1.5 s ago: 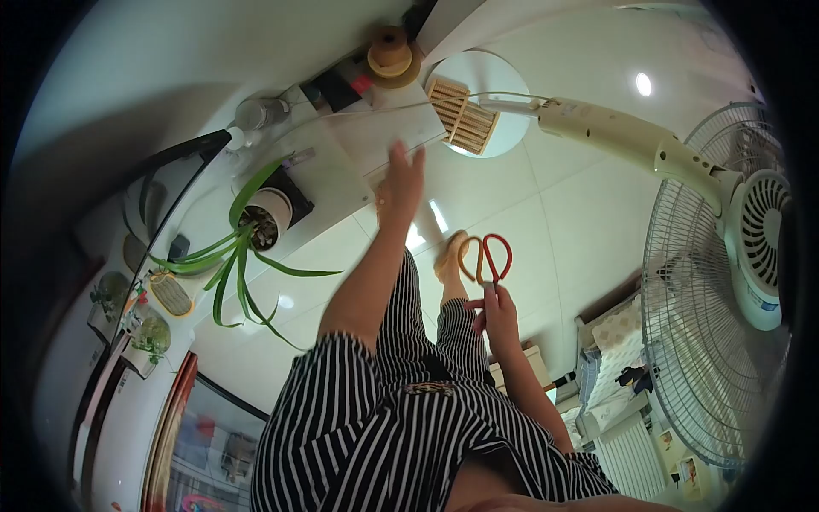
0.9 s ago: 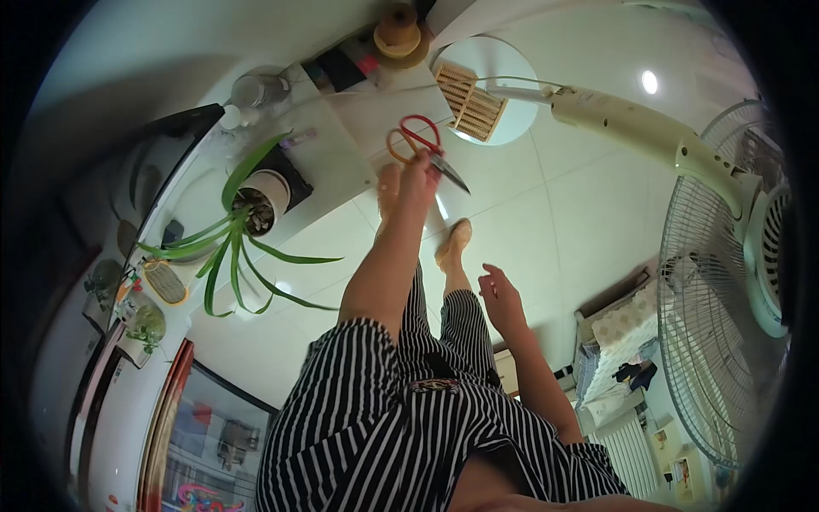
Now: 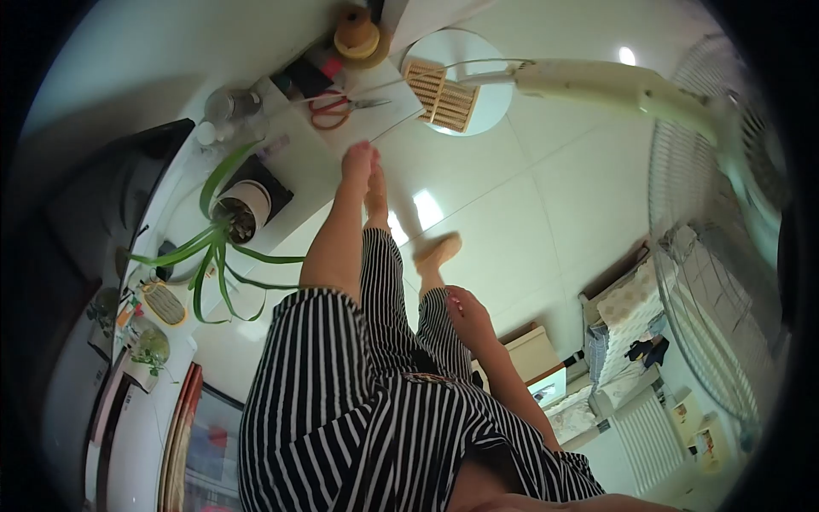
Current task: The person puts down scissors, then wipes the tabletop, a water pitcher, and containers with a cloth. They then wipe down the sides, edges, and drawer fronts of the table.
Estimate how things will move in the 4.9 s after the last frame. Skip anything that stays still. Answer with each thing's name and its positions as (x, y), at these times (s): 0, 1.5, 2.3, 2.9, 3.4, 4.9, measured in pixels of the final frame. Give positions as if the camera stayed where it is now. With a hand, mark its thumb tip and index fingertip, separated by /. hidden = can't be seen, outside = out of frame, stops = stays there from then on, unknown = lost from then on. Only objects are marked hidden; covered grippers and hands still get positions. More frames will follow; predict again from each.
small pink and white cloth: hidden (483, 405) (483, 405) (487, 399) (529, 381) hidden
black-framed eyeglasses: hidden (553, 368) (553, 368) (553, 368) (553, 370) (562, 354)
left hand: (370, 144)/(374, 148) (550, 300)/(546, 293) (550, 372)/(549, 365) (550, 372)/(559, 366) (553, 372)/(557, 368) (578, 342)/(581, 336)
right hand: (450, 300)/(451, 288) (517, 405)/(514, 401) (487, 406)/(488, 403) (487, 399)/(487, 399) (531, 381)/(530, 380) (569, 354)/(568, 354)

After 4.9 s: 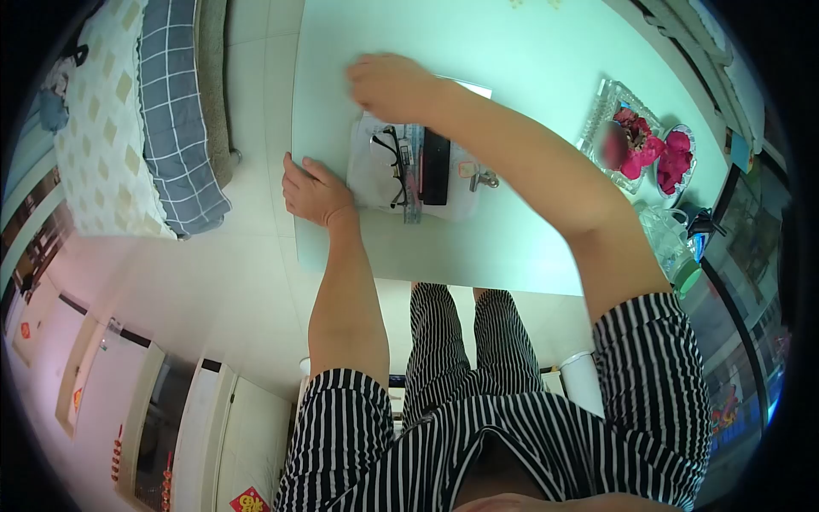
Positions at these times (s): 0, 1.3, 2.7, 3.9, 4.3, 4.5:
small pink and white cloth: hidden (528, 137) (594, 275) (610, 227) (557, 222) (592, 255)
right hand: (368, 96)/(371, 97) (528, 159)/(527, 144) (595, 272)/(592, 272) (601, 237)/(607, 221) (550, 236)/(554, 222) (588, 263)/(587, 253)

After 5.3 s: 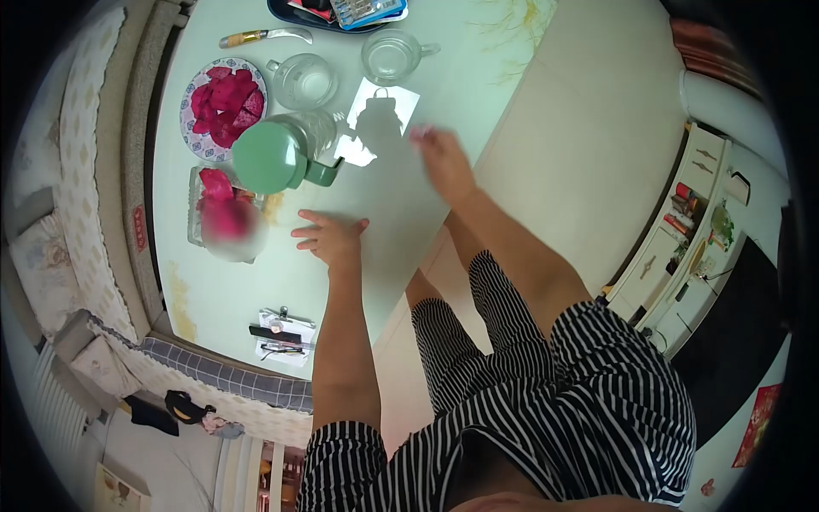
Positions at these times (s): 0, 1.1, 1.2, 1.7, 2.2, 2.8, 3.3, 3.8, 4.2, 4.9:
small pink and white cloth: (420, 134) (441, 132) (494, 73) (386, 237) (411, 155) (447, 46) (438, 105) (404, 141) (360, 112) (307, 233)
short clear glass mug: (390, 56) (390, 56) (390, 56) (390, 56) (390, 56) (390, 59) (397, 82) (369, 112) (345, 120) (345, 120)
glass pitcher with green lid: (284, 150) (284, 150) (284, 150) (284, 150) (284, 150) (284, 150) (284, 150) (284, 150) (284, 150) (304, 185)
right hand: (419, 149)/(413, 143) (447, 138)/(438, 132) (497, 85)/(489, 76) (400, 234)/(392, 227) (361, 202)/(355, 198) (453, 57)/(438, 42) (431, 116)/(429, 114) (398, 154)/(395, 151) (367, 126)/(345, 112) (327, 213)/(294, 232)

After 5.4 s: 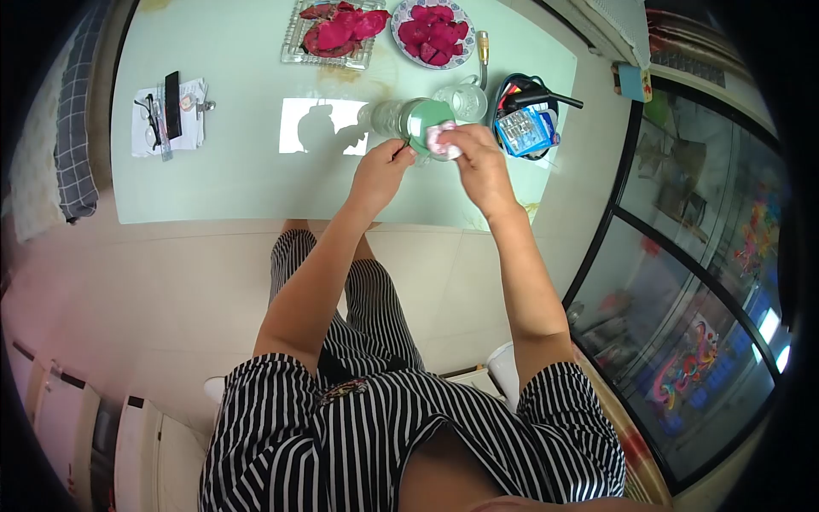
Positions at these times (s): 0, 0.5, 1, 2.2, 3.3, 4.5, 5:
small pink and white cloth: (443, 140) (437, 142) (446, 135) (354, 187) (363, 135) (379, 153) (388, 168)
glass pitcher with green lid: (415, 124) (412, 127) (409, 124) (337, 160) (358, 167) (373, 170) (381, 172)
left hand: (411, 150)/(410, 156) (409, 154)/(409, 157) (428, 129)/(412, 158) (323, 181)/(329, 189) (342, 181)/(343, 209) (356, 188)/(360, 211) (365, 183)/(380, 200)
right hand: (452, 146)/(440, 133) (449, 150)/(436, 136) (453, 146)/(444, 131) (353, 209)/(359, 180) (371, 149)/(364, 130) (374, 164)/(373, 147) (385, 180)/(390, 163)

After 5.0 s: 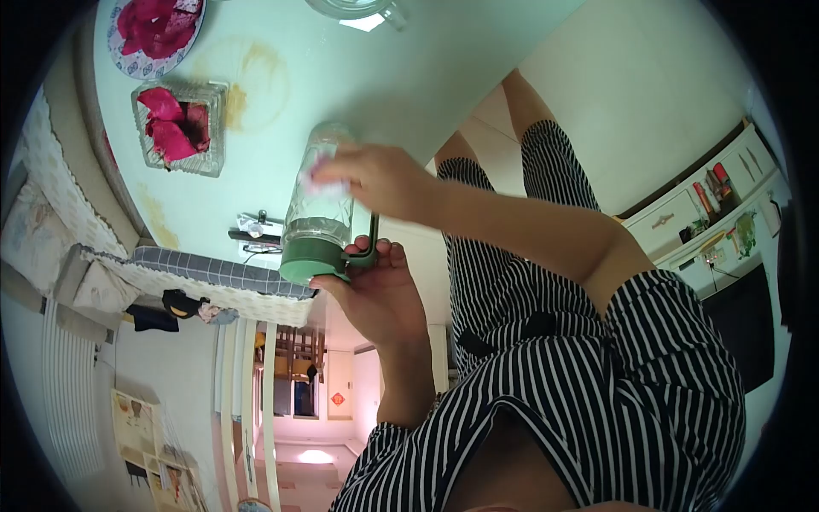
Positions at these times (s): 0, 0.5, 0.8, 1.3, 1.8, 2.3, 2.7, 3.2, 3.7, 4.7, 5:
small pink and white cloth: (325, 178) (287, 203) (294, 160) (304, 140) (296, 150) (298, 203) (309, 215) (334, 77) (235, 39) (324, 129) (259, 139)
glass pitcher with green lid: (321, 205) (299, 228) (301, 229) (297, 234) (292, 234) (308, 234) (316, 233) (296, 248) stops
left hand: (307, 283)/(343, 245) (290, 284)/(327, 264) (300, 281)/(327, 266) (310, 283)/(320, 268) (311, 282)/(303, 275) (348, 288)/(324, 278) (361, 285)/(335, 274) (316, 289)/(314, 287) (302, 298)/(311, 281) stops
right hand: (344, 178)/(316, 180) (306, 191)/(278, 203) (308, 163)/(282, 168) (318, 137)/(297, 141) (307, 140)/(288, 152) (302, 201)/(302, 202) (315, 212)/(314, 214) (352, 102)/(329, 82) (267, 66)/(238, 48) (334, 125)/(321, 126) (278, 137)/(266, 141)

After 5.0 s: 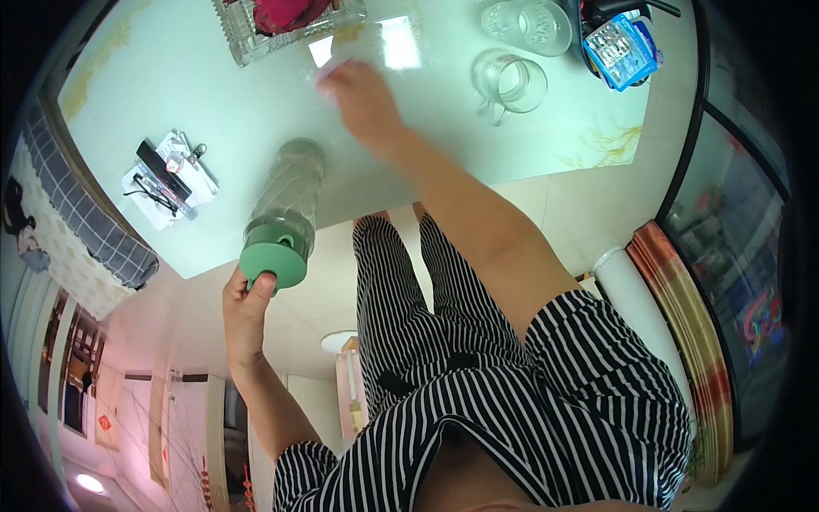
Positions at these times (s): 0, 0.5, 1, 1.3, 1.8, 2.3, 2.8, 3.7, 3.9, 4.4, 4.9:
small pink and white cloth: (328, 77) (404, 36) (422, 18) (436, 80) (428, 92) (440, 95) (487, 154) (431, 149) (444, 119) (397, 122) (561, 112)
glass pitcher with green lid: (284, 215) (286, 215) (309, 198) (340, 162) (375, 118) (374, 115) (378, 112) (367, 109) (377, 110) (374, 114) (368, 113)
left hand: (270, 271)/(271, 253) (270, 269)/(274, 257) (294, 250)/(296, 239) (328, 206)/(330, 207) (373, 152)/(375, 172) (373, 151)/(375, 171) (353, 139)/(372, 165) (368, 133)/(373, 168) (378, 132)/(379, 172) (374, 133)/(378, 164) (339, 206)/(341, 201)
right hand: (343, 93)/(331, 84) (407, 56)/(404, 45) (425, 35)/(422, 27) (430, 98)/(430, 82) (429, 121)/(428, 87) (443, 131)/(442, 101) (487, 190)/(489, 144) (451, 188)/(437, 154) (449, 158)/(450, 116) (403, 136)/(400, 120) (559, 122)/(568, 112)

